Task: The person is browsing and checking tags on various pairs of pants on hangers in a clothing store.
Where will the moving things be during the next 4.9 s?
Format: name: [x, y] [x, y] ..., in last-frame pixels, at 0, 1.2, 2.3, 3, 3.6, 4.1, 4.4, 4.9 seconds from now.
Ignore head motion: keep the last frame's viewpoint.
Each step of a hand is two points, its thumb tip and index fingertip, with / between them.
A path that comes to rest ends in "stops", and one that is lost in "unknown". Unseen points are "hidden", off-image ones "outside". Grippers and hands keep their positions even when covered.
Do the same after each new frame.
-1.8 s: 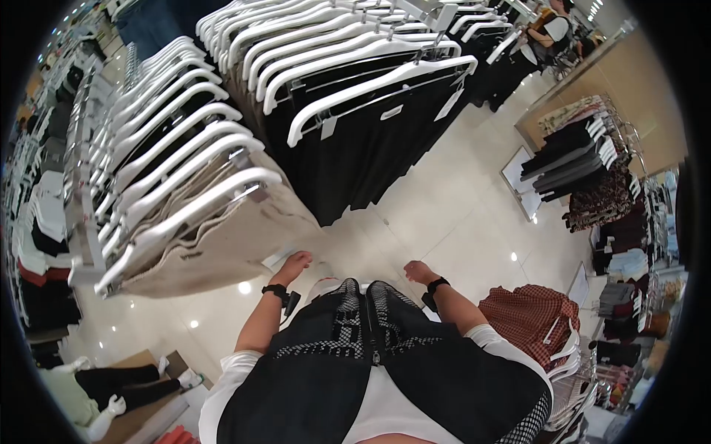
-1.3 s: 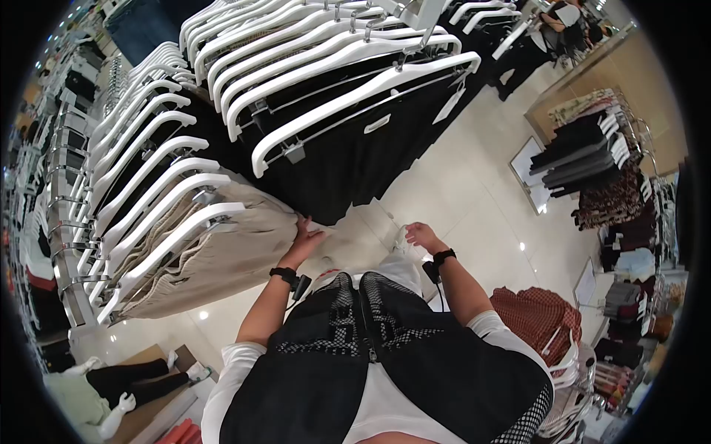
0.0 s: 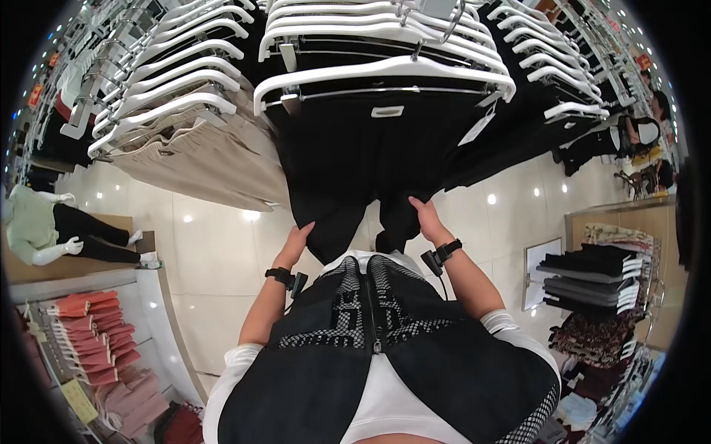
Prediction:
white price tag: [477, 129] [469, 149] [485, 148] [463, 149] [456, 146] [475, 137] stops
left hand: [312, 222]/[317, 222] [322, 212]/[317, 206] [349, 262]/[352, 258] [331, 253]/[335, 248] [306, 211]/[312, 208] [310, 175]/[298, 158] [335, 190]/[328, 174] [341, 226]/[339, 224]
right hand: [411, 199]/[405, 193] [461, 169]/[461, 154] [480, 139]/[480, 134] [480, 140]/[469, 130] [472, 152]/[467, 151] [460, 163]/[470, 152] [434, 170]/[441, 156] [419, 203]/[414, 195]

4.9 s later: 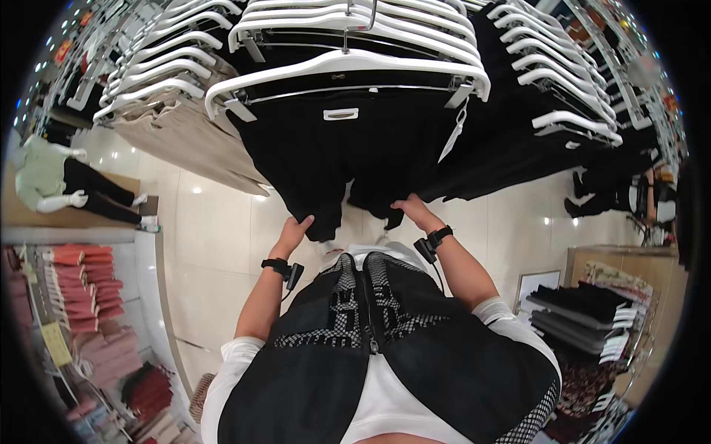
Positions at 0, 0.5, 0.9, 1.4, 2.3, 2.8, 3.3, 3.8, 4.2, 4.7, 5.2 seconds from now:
black pants with white tag on hanger: [347, 155] [354, 166] [347, 159] [329, 152] [330, 156] [343, 153] [355, 147] [356, 151] [356, 149] [345, 143] [345, 143]
left hand: [312, 217]/[312, 215] [265, 242]/[312, 235] [284, 230]/[308, 232] [264, 248]/[276, 240] [274, 226]/[288, 222] [275, 214]/[289, 213] [302, 214]/[319, 213] [309, 227]/[323, 221] [314, 219]/[317, 211] [277, 209]/[286, 207] [263, 251]/[265, 255]
right hand: [393, 206]/[392, 198] [394, 213]/[379, 220] [388, 220]/[381, 220] [328, 234]/[334, 200] [320, 239]/[334, 218] [367, 230]/[362, 215] [421, 210]/[404, 201] [395, 225]/[382, 221] [382, 212]/[377, 196] [374, 219]/[382, 217] [377, 238]/[380, 236]

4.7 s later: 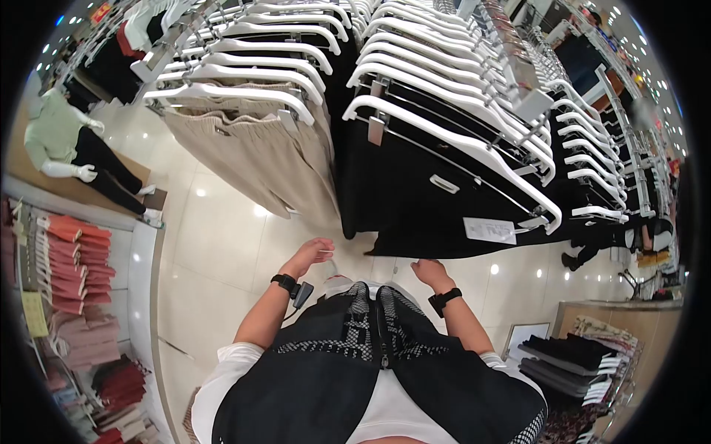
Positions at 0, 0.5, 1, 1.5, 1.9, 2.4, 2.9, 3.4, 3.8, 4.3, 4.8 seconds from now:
black pants with white tag on hanger: [417, 209] [417, 209] [417, 209] [417, 209] [417, 209] [417, 209] [418, 198] [410, 208] [415, 205] [415, 213] [420, 229]
white price tag: [490, 231] [490, 231] [490, 231] [515, 217] [507, 227] [498, 227] [506, 224] stops
left hand: [325, 244]/[331, 243] [284, 276]/[284, 281] [305, 247]/[308, 249] [327, 280]/[328, 282] [336, 296]/[338, 298] [331, 289]/[332, 289] [360, 199]/[348, 182] [346, 233]/[346, 224] [312, 205]/[336, 223] [317, 228]/[346, 247] [352, 286]/[370, 284]
right hand: [413, 267]/[419, 265] [413, 284]/[415, 282] [484, 232]/[478, 227] [507, 230]/[500, 231] [496, 250]/[492, 248] [471, 247]/[468, 240] [465, 233]/[474, 224] [439, 252]/[444, 242] [456, 277]/[427, 264] [428, 314]/[416, 296] [461, 292]/[445, 286]

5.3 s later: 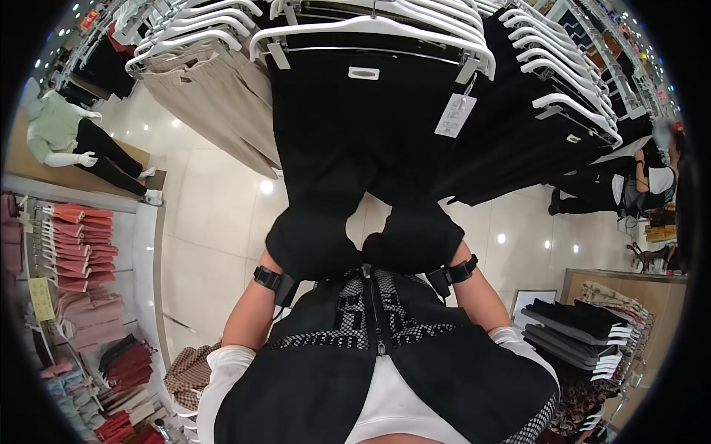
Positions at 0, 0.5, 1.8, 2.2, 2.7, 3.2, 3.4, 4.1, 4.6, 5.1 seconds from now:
black pants with white tag on hanger: [364, 139] [353, 130] [325, 123] [359, 134] [358, 130] [362, 135] [361, 134] [348, 124] [341, 119] [358, 123]
left hand: [306, 221]/[326, 215] [287, 205]/[309, 204] [251, 209]/[262, 217] [284, 195]/[294, 198] [285, 193]/[311, 201] [313, 217]/[331, 211] [318, 224]/[327, 202] [281, 192]/[293, 172] [268, 185]/[282, 167] [290, 175]/[302, 158]
right hand: [401, 232]/[392, 221] [366, 223]/[361, 202] unknown

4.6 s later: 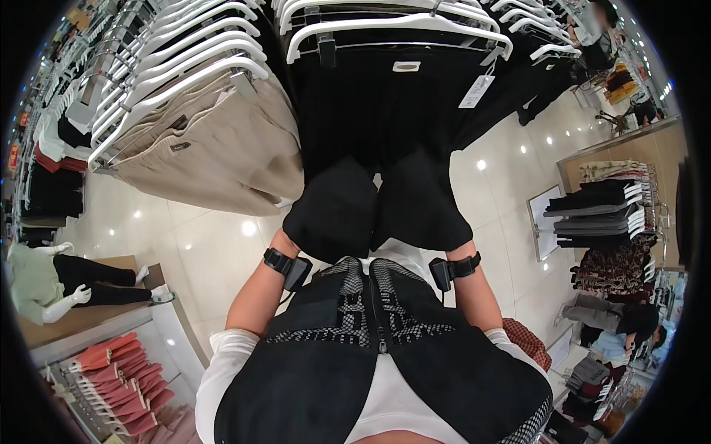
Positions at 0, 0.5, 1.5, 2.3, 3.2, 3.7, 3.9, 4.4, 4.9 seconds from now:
black pants on white hanger: [520, 91] [520, 91] [520, 91] [512, 89] [537, 96] [545, 98] [543, 100] [545, 104] [542, 91]
left hand: [345, 217]/[356, 192] [355, 197]/[365, 175] [360, 237]/[360, 238] [476, 135]/[463, 130] [476, 164]/[472, 162] [509, 157]/[501, 146] [516, 155]/[512, 143] [518, 160]/[513, 146] [501, 169]/[499, 156]

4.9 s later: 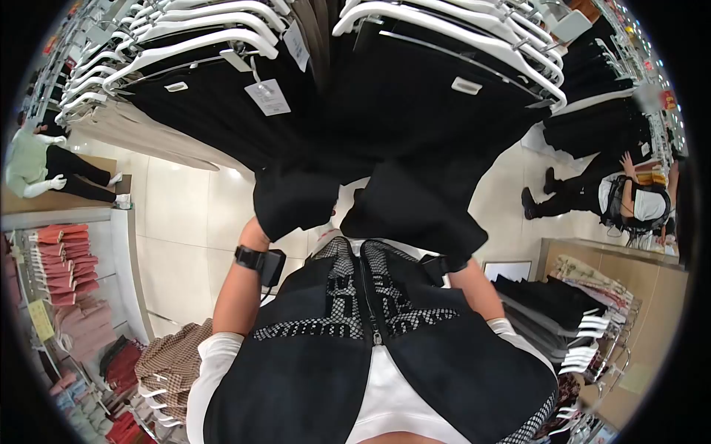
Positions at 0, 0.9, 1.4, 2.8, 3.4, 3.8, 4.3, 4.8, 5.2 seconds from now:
black pants on white hanger: [413, 124] [420, 127] [422, 132] [408, 137] [411, 143] [418, 135] [420, 131] stops
left hand: [318, 215]/[326, 199] [346, 214]/[356, 200] [398, 208]/[397, 191] [314, 231]/[314, 201] [305, 237]/[308, 211] [332, 236]/[334, 209] [372, 244]/[364, 216] [399, 267]/[403, 244] [366, 293]/[373, 280]
right hand: [432, 220]/[429, 199] [459, 196]/[450, 179] [474, 200]/[464, 185] [428, 239]/[426, 223] [427, 254]/[426, 237] [441, 246]/[438, 230] [460, 228]/[454, 215] [461, 226]/[452, 214] [461, 231]/[452, 220]

